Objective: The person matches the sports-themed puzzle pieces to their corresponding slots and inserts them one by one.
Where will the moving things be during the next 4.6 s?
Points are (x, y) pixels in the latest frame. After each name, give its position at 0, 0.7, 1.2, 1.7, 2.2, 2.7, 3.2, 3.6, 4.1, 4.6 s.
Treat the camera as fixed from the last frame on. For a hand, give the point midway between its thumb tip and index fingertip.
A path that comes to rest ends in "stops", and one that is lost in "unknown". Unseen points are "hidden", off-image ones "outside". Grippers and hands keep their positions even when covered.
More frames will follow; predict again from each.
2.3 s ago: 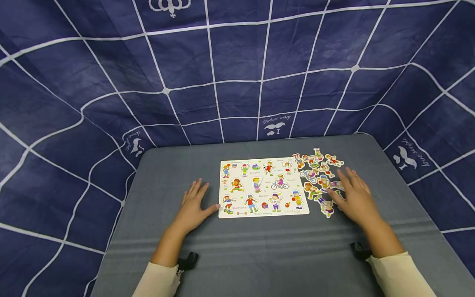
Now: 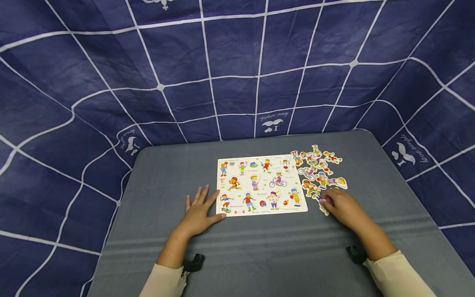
puzzle piece of child in purple cap and shorts: (322, 202) (322, 202) (316, 205) (305, 204) (294, 202) (284, 200) (276, 200) stops
right hand: (323, 204) (322, 205) (315, 206) (304, 203) (293, 203) (282, 200) (274, 200) (270, 201) stops

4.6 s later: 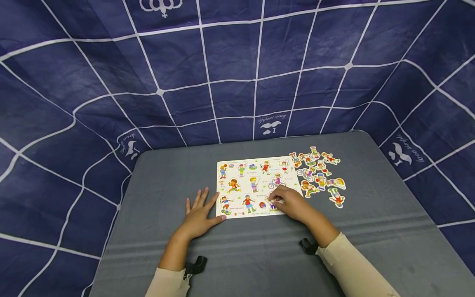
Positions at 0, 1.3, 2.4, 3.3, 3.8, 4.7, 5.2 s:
puzzle piece of running child in yellow: (307, 188) hidden (307, 188) (307, 189) (308, 186) (299, 186) (292, 185)
right hand: (269, 203) (294, 191) (307, 190) (308, 189) (309, 187) (300, 186) (291, 186)

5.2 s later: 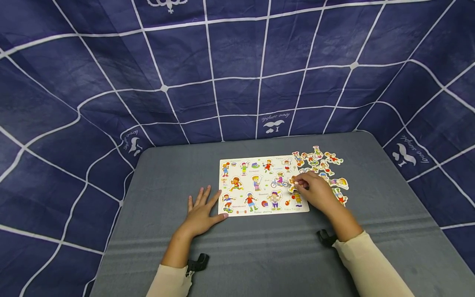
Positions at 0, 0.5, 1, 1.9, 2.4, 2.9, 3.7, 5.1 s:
puzzle piece of running child in yellow: (295, 184) (284, 185) (275, 186) (260, 186) (251, 186) (245, 185) (237, 184) (237, 183)
right hand: (294, 185) (284, 186) (274, 187) (258, 187) (250, 187) (244, 186) (234, 187) (233, 185)

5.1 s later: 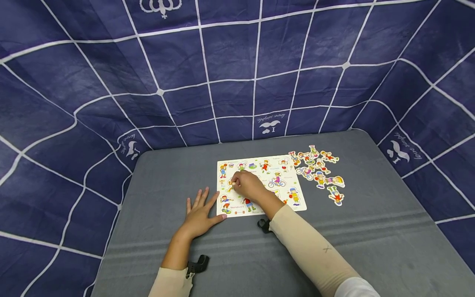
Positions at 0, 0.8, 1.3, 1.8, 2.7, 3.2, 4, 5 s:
right hand: (230, 185) (239, 185) (248, 185) (262, 183) (290, 179) (314, 184) (337, 193) (338, 196)

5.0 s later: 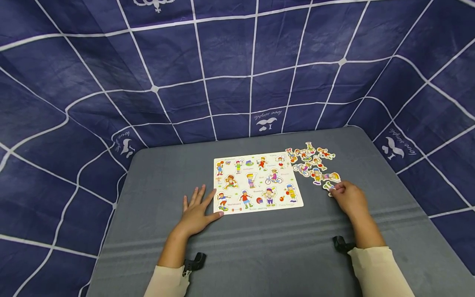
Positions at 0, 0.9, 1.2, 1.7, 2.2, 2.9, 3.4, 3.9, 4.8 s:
puzzle piece of roller skater in red shirt: (332, 188) (328, 186) (325, 185) (317, 184) (303, 185) (283, 190) (268, 193) (256, 195) (247, 199)
right hand: (335, 193) (329, 186) (326, 184) (317, 183) (304, 185) (282, 190) (267, 191) (254, 196) (243, 200)

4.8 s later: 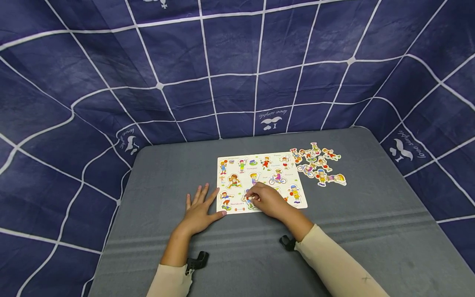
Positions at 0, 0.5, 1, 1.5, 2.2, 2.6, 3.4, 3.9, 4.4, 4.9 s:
right hand: (247, 200) (245, 201) (245, 202) (247, 201) (262, 194) (273, 190) (300, 184) (315, 180) (323, 177) (323, 177)

